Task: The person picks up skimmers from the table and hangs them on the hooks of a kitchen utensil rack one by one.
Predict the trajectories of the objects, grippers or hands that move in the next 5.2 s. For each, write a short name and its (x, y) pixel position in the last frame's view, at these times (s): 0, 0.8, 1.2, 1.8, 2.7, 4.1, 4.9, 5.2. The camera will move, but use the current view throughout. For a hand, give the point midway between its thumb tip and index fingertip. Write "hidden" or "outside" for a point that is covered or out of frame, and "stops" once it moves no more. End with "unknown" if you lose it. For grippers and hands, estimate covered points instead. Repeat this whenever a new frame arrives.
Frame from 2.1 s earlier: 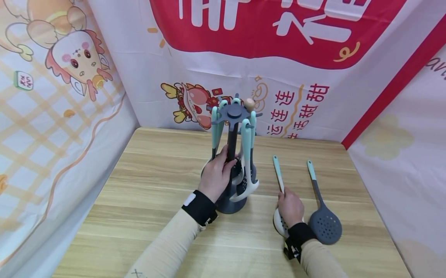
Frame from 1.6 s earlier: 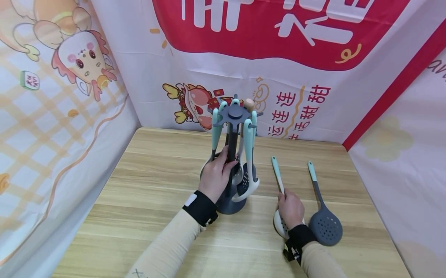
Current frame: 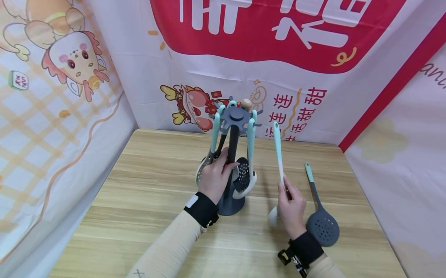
white skimmer with mint handle: (282, 176) (280, 173) (278, 174) (274, 176) (259, 183) (258, 182) (253, 178) (252, 178)
right hand: (278, 179) (277, 182) (274, 184) (271, 187) (258, 193) (255, 192) (251, 190) (249, 189)

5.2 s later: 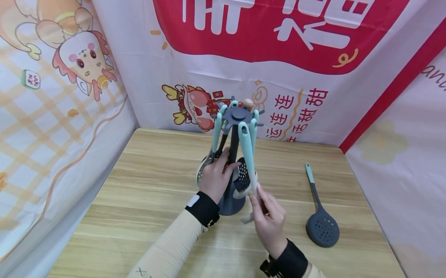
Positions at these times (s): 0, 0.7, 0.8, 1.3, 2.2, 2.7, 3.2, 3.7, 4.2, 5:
white skimmer with mint handle: (253, 178) (247, 171) stops
right hand: (251, 189) (244, 184) (244, 184) (243, 185) (266, 186) (288, 191) (303, 195) (310, 201) (313, 205) (310, 204)

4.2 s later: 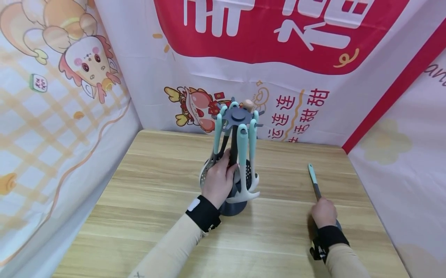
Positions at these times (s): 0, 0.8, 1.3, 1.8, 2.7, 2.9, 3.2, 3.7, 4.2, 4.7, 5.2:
dark gray skimmer with mint handle: (321, 203) (315, 202) (311, 195) (305, 191) (301, 186) (300, 185) (299, 183) (297, 181) (293, 179) (288, 179) (286, 180)
right hand: (315, 206) (312, 204) (305, 191) (299, 187) (296, 183) (295, 183) (293, 182) (291, 180) (287, 180) (283, 181) (281, 183)

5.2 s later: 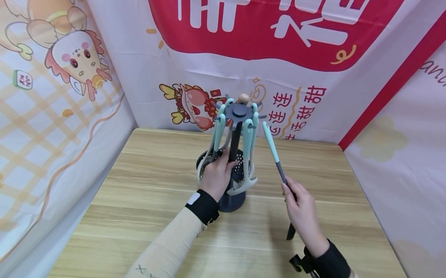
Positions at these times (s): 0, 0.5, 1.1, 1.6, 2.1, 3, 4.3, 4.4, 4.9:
dark gray skimmer with mint handle: (284, 179) (282, 180) (281, 182) (281, 182) (277, 183) (265, 185) (267, 180) (267, 180) (264, 180)
right hand: (279, 181) (277, 184) (276, 186) (276, 189) (273, 191) (262, 192) (263, 192) (262, 192) (259, 193)

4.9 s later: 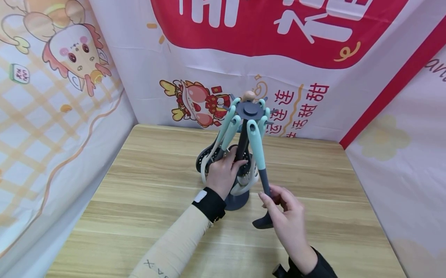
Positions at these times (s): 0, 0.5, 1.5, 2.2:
dark gray skimmer with mint handle: (264, 178) (260, 178) (247, 168) hidden
right hand: (259, 190) (254, 190) (238, 182) unknown

